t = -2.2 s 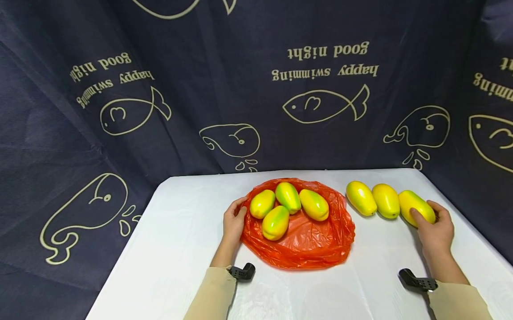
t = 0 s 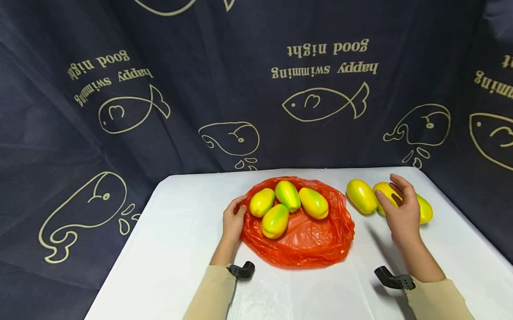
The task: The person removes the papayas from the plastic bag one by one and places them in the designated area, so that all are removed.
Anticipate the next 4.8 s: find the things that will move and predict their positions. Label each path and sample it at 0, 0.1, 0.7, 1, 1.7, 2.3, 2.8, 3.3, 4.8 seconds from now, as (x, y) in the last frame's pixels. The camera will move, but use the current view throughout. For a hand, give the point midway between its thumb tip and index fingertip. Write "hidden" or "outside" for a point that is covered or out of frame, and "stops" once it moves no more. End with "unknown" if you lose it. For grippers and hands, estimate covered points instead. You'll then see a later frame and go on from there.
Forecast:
long yellow papaya: (313, 203) (313, 203) (313, 203) (313, 203) (313, 203) (313, 203) (313, 202) (314, 200) (357, 197)
right hand: (389, 182) (382, 181) (343, 183) (333, 187) (322, 194) (318, 199) (314, 203) (318, 201) (366, 195)

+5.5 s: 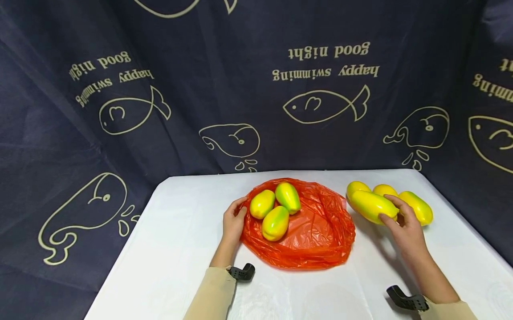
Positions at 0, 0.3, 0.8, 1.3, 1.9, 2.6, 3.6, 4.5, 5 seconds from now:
long yellow papaya: (374, 207) (382, 210) (386, 219) (391, 224) (392, 228) (393, 231) stops
right hand: (386, 204) (395, 208) (400, 215) (405, 221) (409, 225) (416, 223) (397, 208) (348, 193) (343, 191)

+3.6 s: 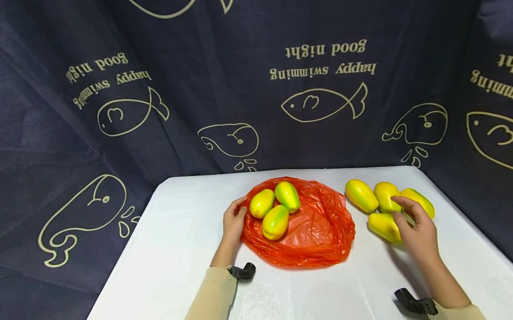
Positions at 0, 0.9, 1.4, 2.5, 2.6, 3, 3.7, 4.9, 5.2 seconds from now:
left hand: (247, 203) (247, 203) (247, 203) (247, 203) (247, 203) (246, 203) (244, 198) (266, 194) (267, 196)
right hand: (396, 205) (347, 191) (343, 189) (336, 197) (336, 197) (336, 199) stops

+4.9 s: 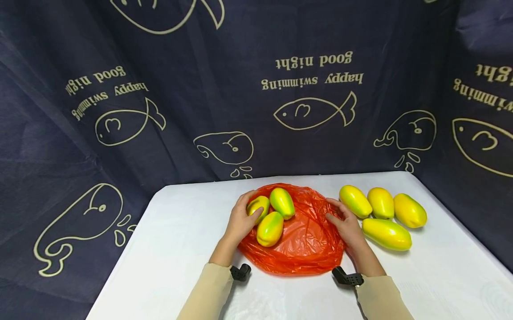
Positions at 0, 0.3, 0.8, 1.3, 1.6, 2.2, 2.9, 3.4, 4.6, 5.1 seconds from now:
yellow papaya: (258, 210) (259, 209) (259, 208) (258, 209) (258, 208) (258, 207) (253, 203) (240, 195) (214, 199) (212, 205)
left hand: (260, 200) (261, 202) (262, 204) (261, 205) (260, 205) (259, 204) (254, 199) (240, 192) (212, 197) (210, 203)

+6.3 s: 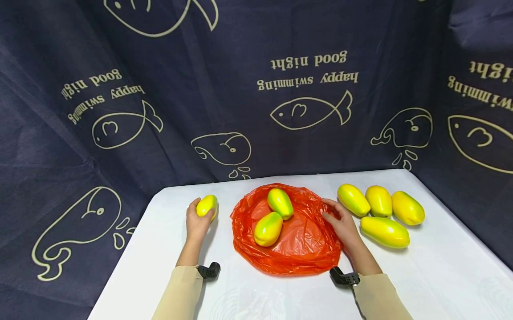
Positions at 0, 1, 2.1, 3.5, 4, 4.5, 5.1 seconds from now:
left hand: (205, 205) (203, 200) (226, 194) (261, 210) (266, 218) (268, 224) (270, 226)

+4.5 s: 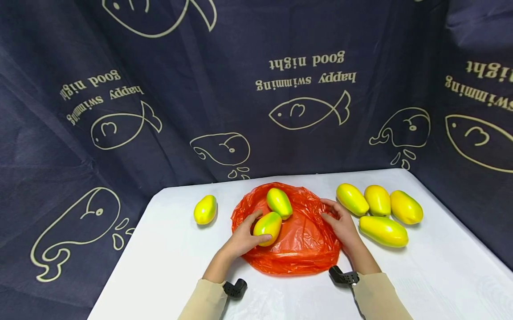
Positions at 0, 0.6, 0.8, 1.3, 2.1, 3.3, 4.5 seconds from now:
yellow-green papaya: (268, 228) (267, 228) (267, 228) (267, 228) (264, 223) (235, 202) (224, 206)
left hand: (267, 223) (269, 226) (269, 227) (269, 227) (265, 223) (234, 202) (223, 205)

